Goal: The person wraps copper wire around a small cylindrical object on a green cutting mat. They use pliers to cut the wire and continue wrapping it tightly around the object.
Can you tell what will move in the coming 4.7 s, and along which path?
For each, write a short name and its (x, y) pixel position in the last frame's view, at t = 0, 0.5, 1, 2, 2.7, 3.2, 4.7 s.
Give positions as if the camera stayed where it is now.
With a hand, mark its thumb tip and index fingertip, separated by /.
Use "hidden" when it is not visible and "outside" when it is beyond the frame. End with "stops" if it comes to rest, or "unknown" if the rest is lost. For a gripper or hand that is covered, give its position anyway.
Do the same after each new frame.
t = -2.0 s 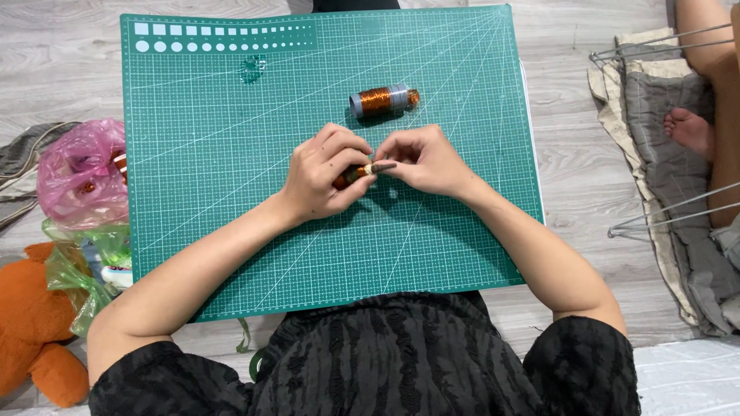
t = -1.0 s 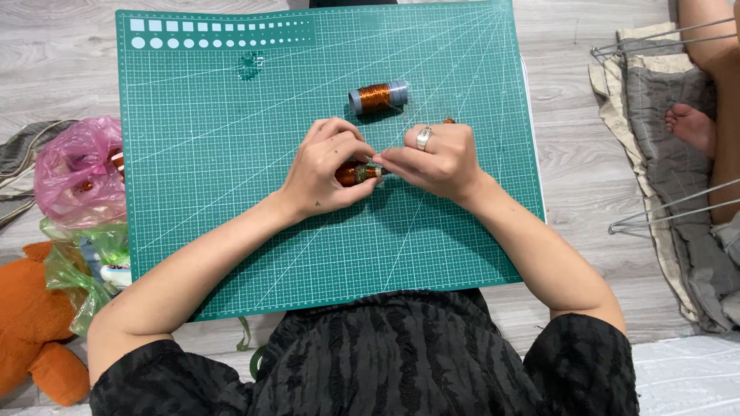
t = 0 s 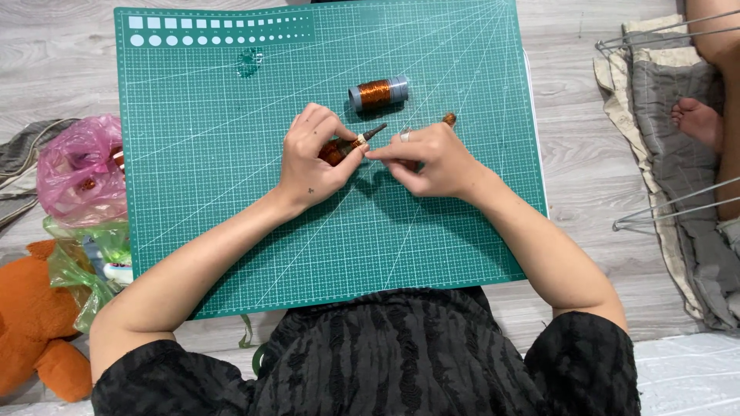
copper-wound motor rotor with metal shaft: (342, 148) (345, 162) (351, 175) (341, 150) (353, 172) (342, 154) (344, 164)
small bundle of copper wire: (450, 119) (450, 119) (450, 119) hidden (435, 114) (423, 129) (436, 113)
left hand: (365, 143)/(352, 142) (371, 158)/(362, 154) (376, 178)/(371, 172) (365, 145)/(360, 143) (373, 178)/(367, 159) (369, 151)/(360, 151) (375, 163)/(369, 158)
right hand: (386, 156)/(376, 164) (381, 161)/(374, 164) (375, 149)/(378, 148) (388, 156)/(376, 161) (378, 146)/(392, 149) (376, 161)/(384, 165) (375, 154)/(384, 160)

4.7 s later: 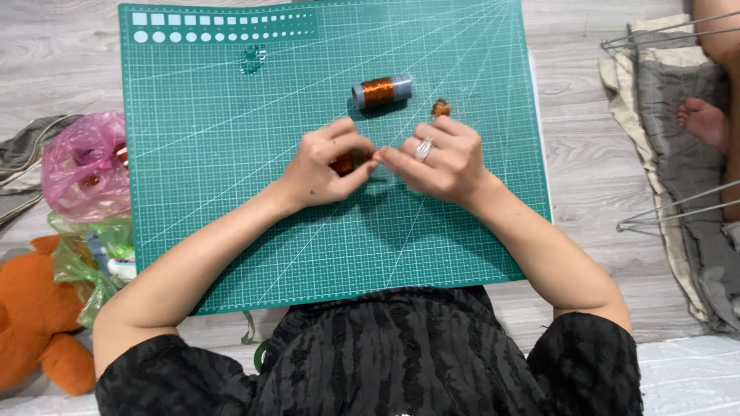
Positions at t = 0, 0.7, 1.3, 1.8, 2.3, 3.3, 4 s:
copper-wound motor rotor with metal shaft: (347, 162) (340, 152) (337, 148) (328, 135) (333, 142) (329, 142) (339, 148)
small bundle of copper wire: (441, 110) (442, 104) hidden hidden (434, 132) hidden (406, 210)
left hand: (378, 161)/(372, 156) (365, 144)/(361, 140) (360, 140)/(355, 136) (350, 124)/(344, 125) (355, 133)/(348, 131) (353, 130)/(348, 125) (362, 143)/(364, 135)
right hand: (378, 152)/(388, 158) (399, 119)/(390, 121) (431, 108)/(418, 116) (416, 148)/(396, 157) (420, 99)/(411, 66) (387, 148)/(365, 147) (381, 160)/(355, 152)

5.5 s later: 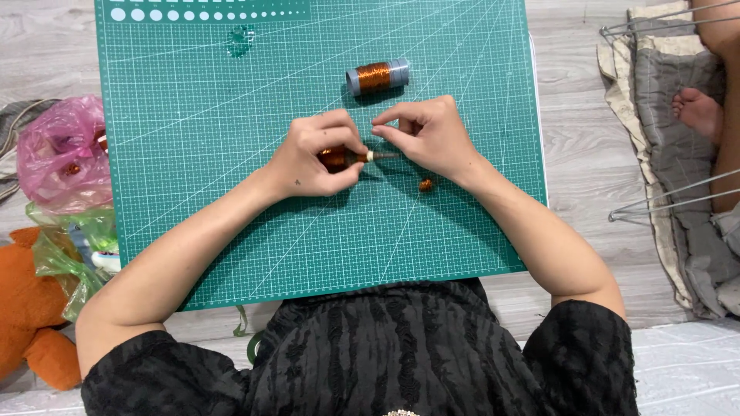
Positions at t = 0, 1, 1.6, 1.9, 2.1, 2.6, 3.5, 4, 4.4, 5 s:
copper-wound motor rotor with metal shaft: (343, 157) (336, 137) (348, 159) (348, 156) (345, 161) (334, 138) (347, 161) (345, 157) (336, 139) (345, 160)
small bundle of copper wire: (427, 185) hidden hidden hidden hidden hidden (398, 105) hidden hidden hidden
left hand: (364, 162)/(361, 155) (358, 134)/(352, 128) (365, 164)/(367, 151) (362, 164)/(371, 129) (365, 163)/(361, 157) (355, 133)/(352, 130) (368, 165)/(363, 160) (368, 155)/(364, 150) (357, 134)/(357, 129) (367, 161)/(364, 158)
right hand: (381, 127)/(370, 122) (382, 139)/(368, 144) (380, 132)/(374, 132) (367, 139)/(378, 146) (366, 151)/(373, 158) (384, 140)/(372, 147) (367, 135)/(383, 139) (361, 150)/(377, 155) (375, 152)/(361, 149) (372, 152)/(371, 151)

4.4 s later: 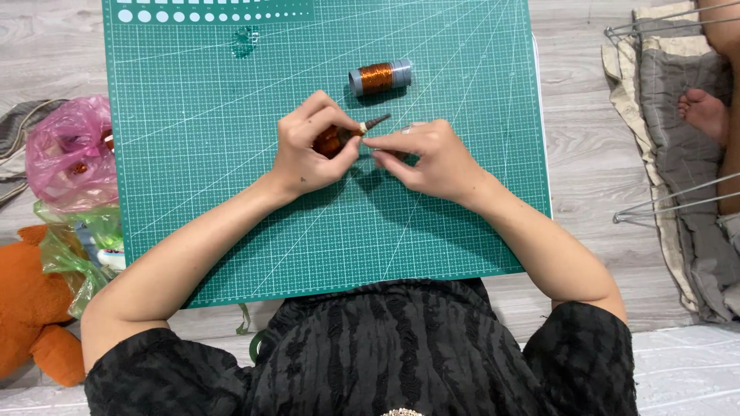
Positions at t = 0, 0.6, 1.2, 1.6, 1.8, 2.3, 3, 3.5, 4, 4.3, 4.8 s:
copper-wound motor rotor with metal shaft: (338, 139) (347, 159) (355, 163) (351, 160) (347, 156) (335, 118) (324, 113) stops
small bundle of copper wire: hidden hidden hidden hidden hidden (398, 133) (377, 145) (392, 136) (398, 125) (400, 126) (392, 129)
left hand: (358, 133)/(358, 129) (369, 160)/(366, 157) (371, 168)/(371, 154) (371, 165)/(369, 156) (373, 157)/(365, 153) (349, 113)/(341, 106) (347, 107)/(332, 108) (346, 104)/(341, 102) stops
right hand: (376, 152)/(363, 148) (374, 151)/(373, 151) (374, 140)/(388, 143) (368, 151)/(384, 155) (370, 157)/(383, 161) (381, 137)/(372, 118) (363, 151)/(365, 145) (381, 138)/(377, 130) (388, 124)/(386, 126) (389, 131)/(388, 131) (372, 141)/(375, 123)

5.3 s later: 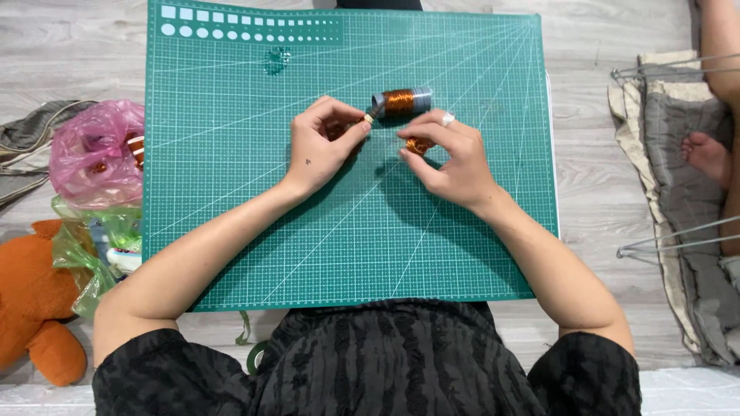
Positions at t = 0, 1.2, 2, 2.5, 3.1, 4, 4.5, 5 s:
copper-wound motor rotor with metal shaft: (348, 128) (344, 130) (344, 131) (329, 120) (354, 149) (353, 138) (353, 138) (344, 132)
small bundle of copper wire: (417, 146) (417, 159) (424, 144) (387, 126) (415, 161) (408, 174) (412, 171) (417, 161)
left hand: (368, 123)/(364, 114) (362, 124)/(360, 115) (362, 123)/(360, 115) (338, 104)/(335, 100) (381, 144)/(377, 135) (370, 133)/(370, 121) (371, 135)/(372, 124) (361, 123)/(361, 117)
right hand: (402, 148)/(400, 134) (402, 165)/(399, 146) (402, 151)/(403, 143) (410, 158)/(412, 107) (432, 124)/(420, 127) (422, 140)/(407, 145) (413, 147)/(408, 152) (401, 164)/(399, 152)

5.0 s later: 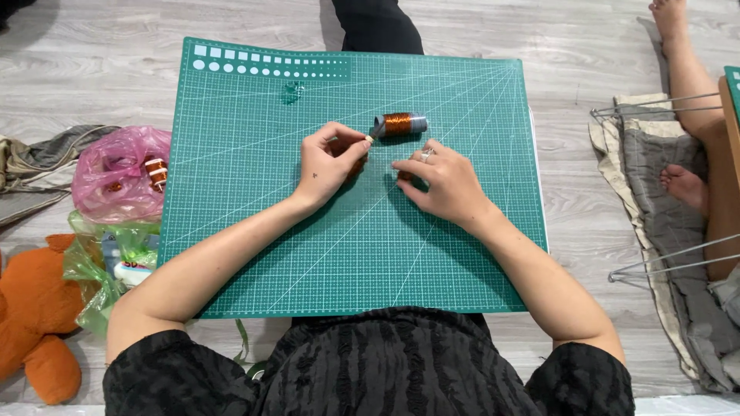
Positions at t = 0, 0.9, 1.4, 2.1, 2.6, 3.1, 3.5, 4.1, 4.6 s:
small bundle of copper wire: (415, 177) (424, 160) (422, 165) (424, 156) (422, 164) hidden hidden hidden (422, 172)
right hand: (401, 180)/(399, 169) (414, 166)/(406, 150) (405, 165)/(401, 160) (409, 162)/(405, 155) (401, 170)/(403, 153) (409, 169)/(396, 172) (408, 176)/(395, 192) (401, 173)/(396, 160) (403, 168)/(396, 151)

